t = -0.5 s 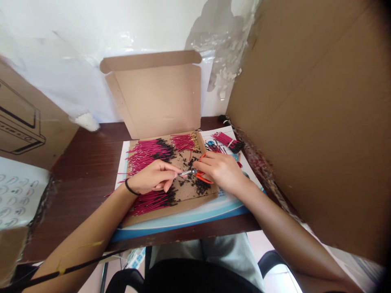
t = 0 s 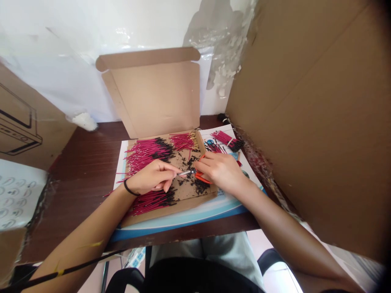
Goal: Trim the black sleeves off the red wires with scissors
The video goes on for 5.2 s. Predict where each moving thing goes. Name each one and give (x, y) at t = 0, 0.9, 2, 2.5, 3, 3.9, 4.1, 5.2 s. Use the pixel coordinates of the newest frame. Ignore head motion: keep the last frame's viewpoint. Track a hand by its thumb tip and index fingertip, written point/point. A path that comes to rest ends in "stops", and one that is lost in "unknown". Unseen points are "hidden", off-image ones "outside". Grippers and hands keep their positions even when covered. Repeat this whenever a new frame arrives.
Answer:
orange-handled scissors: (199, 173) (200, 171) (199, 172) (199, 173) (198, 172) (198, 165) (197, 165) (206, 157)
red wire with black sleeve: (177, 175) (177, 173) (178, 174) (177, 173) (176, 171) (177, 164) (176, 163) (180, 167)
left hand: (177, 177)/(186, 177) (182, 174)/(183, 176) (182, 174)/(183, 180) (181, 172)/(184, 178) (182, 172)/(185, 177) (182, 164)/(177, 168) (181, 164)/(177, 169) (182, 167)/(179, 172)
right hand: (197, 165)/(199, 169) (195, 168)/(194, 164) (195, 168)/(195, 166) (192, 171)/(194, 166) (192, 171)/(194, 166) (201, 163)/(194, 144) (200, 166)/(191, 148) (194, 163)/(200, 174)

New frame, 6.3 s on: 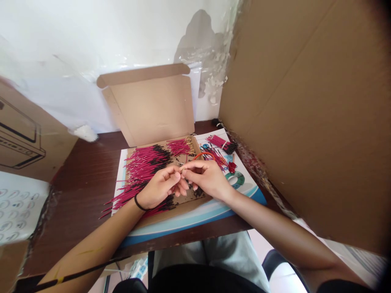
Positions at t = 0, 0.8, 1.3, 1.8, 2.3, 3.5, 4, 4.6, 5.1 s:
orange-handled scissors: (199, 158) (199, 158) (199, 158) (199, 158) (199, 158) (199, 158) (196, 160) (189, 168) (188, 166)
red wire with black sleeve: (180, 171) (179, 172) (185, 166) (181, 172) (185, 172) (183, 141) hidden hidden hidden
left hand: (183, 173)/(183, 178) (182, 174)/(183, 182) (172, 168)/(172, 172) (185, 176)/(182, 185) (181, 183)/(180, 195) (185, 135)/(182, 138) (186, 135)/(180, 142) (156, 159)/(155, 163) (166, 162)/(167, 164)
right hand: (180, 172)/(178, 172) (180, 174)/(177, 172) (190, 173)/(183, 172) (184, 175)/(181, 174) (193, 158)/(187, 159) (181, 183)/(178, 183) (185, 174)/(182, 174) (193, 168)/(185, 159) (191, 168)/(185, 161)

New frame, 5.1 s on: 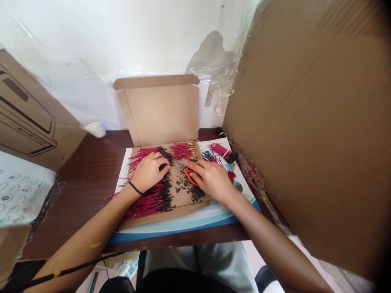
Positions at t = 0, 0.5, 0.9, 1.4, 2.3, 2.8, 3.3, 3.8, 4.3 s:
red wire with black sleeve: hidden hidden hidden (171, 158) (176, 161) (179, 163) (180, 165) stops
left hand: (168, 165)/(168, 166) (167, 164)/(170, 166) (169, 163)/(170, 166) (173, 155)/(171, 156) (182, 162)/(182, 164) (185, 164)/(181, 165) stops
right hand: (192, 172)/(187, 165) (192, 171)/(186, 163) (192, 170)/(186, 164) (195, 173)/(190, 151) (191, 173)/(189, 163) (191, 173)/(190, 161) (191, 174)/(189, 165) stops

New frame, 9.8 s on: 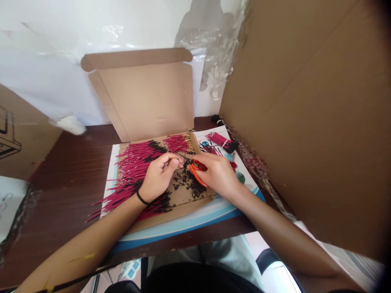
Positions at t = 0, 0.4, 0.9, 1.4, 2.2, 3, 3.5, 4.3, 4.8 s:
right hand: (193, 165)/(186, 158) (191, 165)/(186, 159) (190, 166)/(188, 163) (190, 167)/(186, 161) (191, 166)/(187, 159) (194, 164)/(188, 156) (192, 165)/(188, 157) (195, 165)/(188, 159) (189, 167)/(187, 148)

